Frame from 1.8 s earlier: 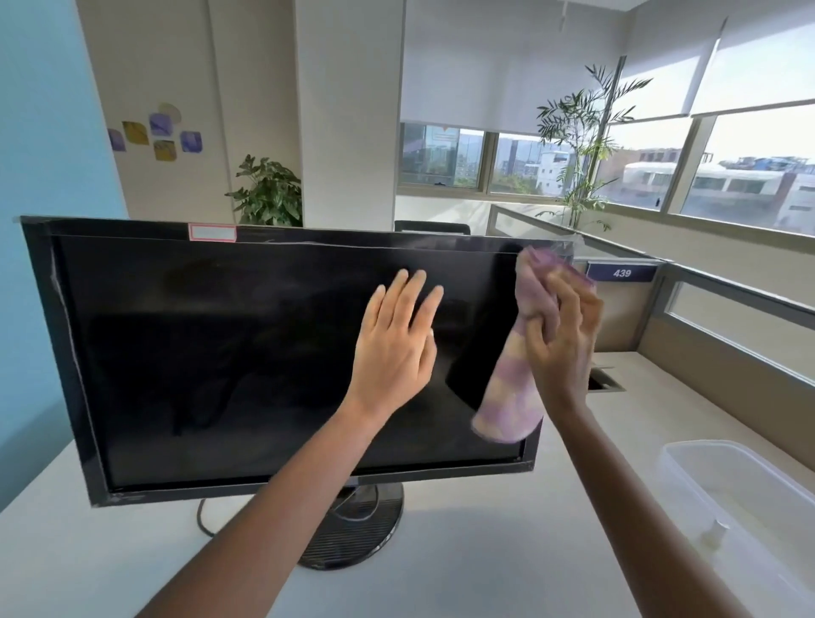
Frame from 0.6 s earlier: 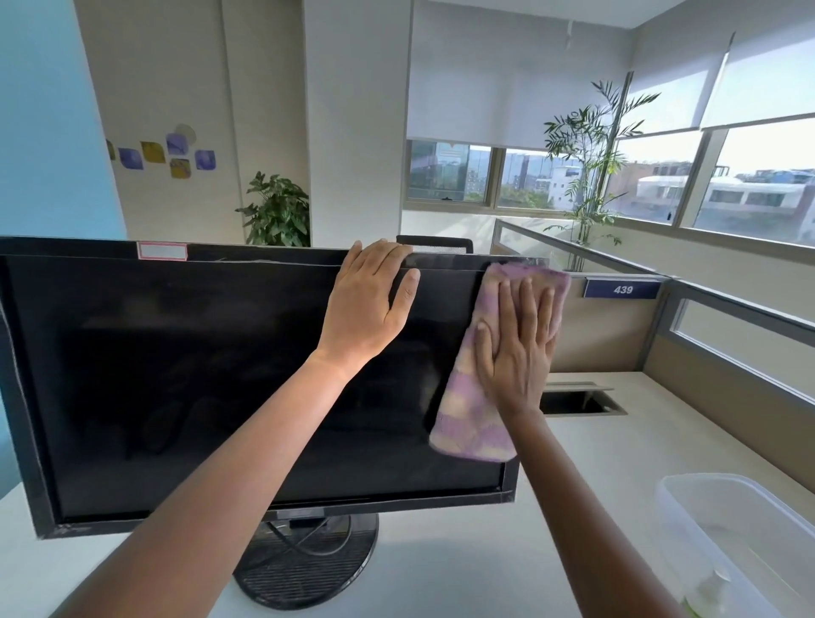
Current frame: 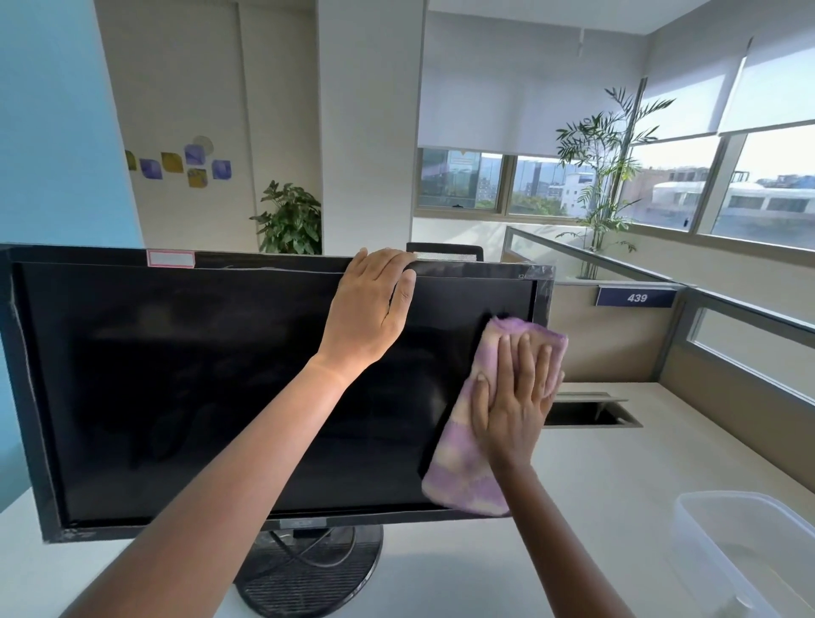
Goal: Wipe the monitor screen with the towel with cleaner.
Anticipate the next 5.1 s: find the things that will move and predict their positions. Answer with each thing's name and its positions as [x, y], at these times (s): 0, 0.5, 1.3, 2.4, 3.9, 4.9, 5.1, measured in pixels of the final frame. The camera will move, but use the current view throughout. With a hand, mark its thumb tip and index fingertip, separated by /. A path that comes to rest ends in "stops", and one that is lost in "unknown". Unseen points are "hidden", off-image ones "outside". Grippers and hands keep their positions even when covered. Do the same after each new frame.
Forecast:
purple and cream checked towel: [489, 414] [365, 407] [359, 370] [255, 364] [122, 406] [120, 475] [135, 493]
left hand: [407, 271]/[411, 257] [408, 260]/[413, 261] [244, 263]/[263, 245] [7, 254]/[56, 249] outside/[52, 242] [3, 393]/outside [15, 436]/[2, 387]
right hand: [487, 370]/[510, 336] [336, 359]/[342, 321] [346, 327]/[381, 290] [255, 312]/[311, 288] [87, 382]/[73, 329] [86, 455]/[105, 403] [110, 484]/[93, 434]

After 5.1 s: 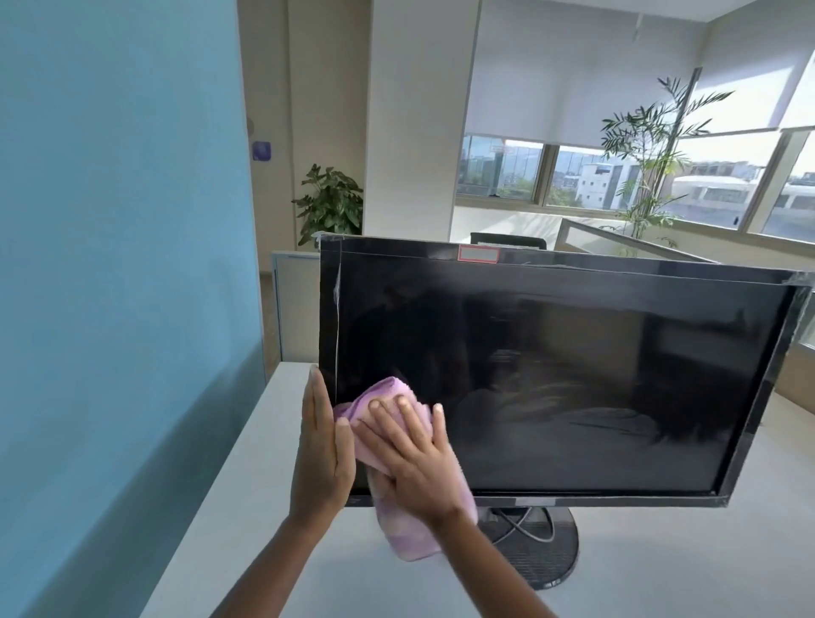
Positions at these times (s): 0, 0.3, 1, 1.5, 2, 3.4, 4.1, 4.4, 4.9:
purple and cream checked towel: [406, 468] [552, 469] [442, 533] [513, 537] [670, 555] [669, 592] outside [564, 617] [650, 560]
left hand: [345, 413]/[322, 368] [359, 442]/[325, 397] [381, 451]/[335, 422] [490, 511]/[473, 496] [566, 528]/[552, 509] [646, 470]/[640, 471] [553, 533]/[538, 516] [548, 562]/[528, 560] [644, 512]/[614, 494]
right hand: [375, 458]/[363, 412] [536, 442]/[557, 405] [395, 542]/[385, 489] [499, 547]/[485, 498] [668, 552]/[649, 499] [630, 487]/[635, 484] [594, 550]/[565, 521] [577, 549]/[555, 509] [637, 444]/[636, 447]

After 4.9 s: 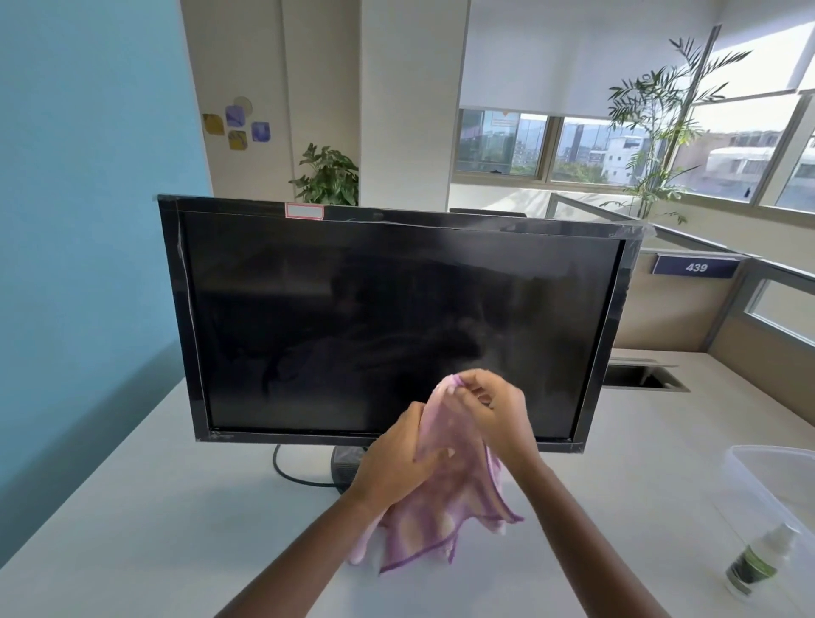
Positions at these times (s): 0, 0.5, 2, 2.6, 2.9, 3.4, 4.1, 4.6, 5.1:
purple and cream checked towel: [446, 482] [424, 443] [432, 445] [542, 318] [552, 304] [456, 330] [521, 312] [291, 300] [257, 349]
left hand: [452, 443]/[436, 429] [360, 404]/[359, 403] [435, 387]/[443, 368] [494, 263]/[496, 230] [444, 222]/[424, 189] [426, 221]/[417, 205] [286, 212]/[280, 204] [234, 189]/[258, 203] [244, 215]/[245, 187]
right hand: [456, 385]/[448, 386] [521, 393]/[515, 393] [444, 426]/[429, 400] [553, 295]/[584, 256] [558, 264]/[603, 237] [437, 308]/[443, 265] [531, 279]/[579, 260] [271, 268]/[319, 230] [217, 319]/[225, 280]

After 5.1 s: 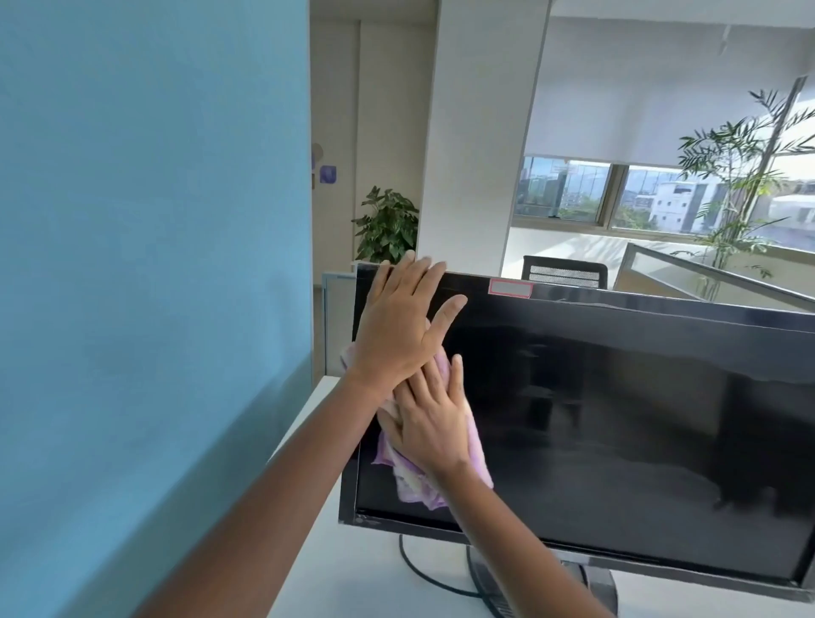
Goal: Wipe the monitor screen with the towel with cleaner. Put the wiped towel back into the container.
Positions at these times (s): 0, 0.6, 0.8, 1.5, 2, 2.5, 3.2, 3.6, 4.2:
purple and cream checked towel: [427, 433] [739, 469] [787, 500] [464, 506] [447, 549] [660, 592] [768, 610] outside outside
left hand: [458, 295]/[442, 260] [448, 392]/[403, 361] [423, 402]/[380, 367] [347, 452]/[348, 417] [361, 466]/[343, 436] [481, 527]/[452, 496] [733, 570]/[701, 546] [747, 563]/[750, 570] [805, 532]/[801, 530]
right hand: [385, 396]/[393, 352] [720, 440]/[775, 406] [783, 468]/outside [433, 490]/[467, 456] [408, 581]/[389, 519] [653, 607]/[609, 545] outside/[771, 597] outside outside

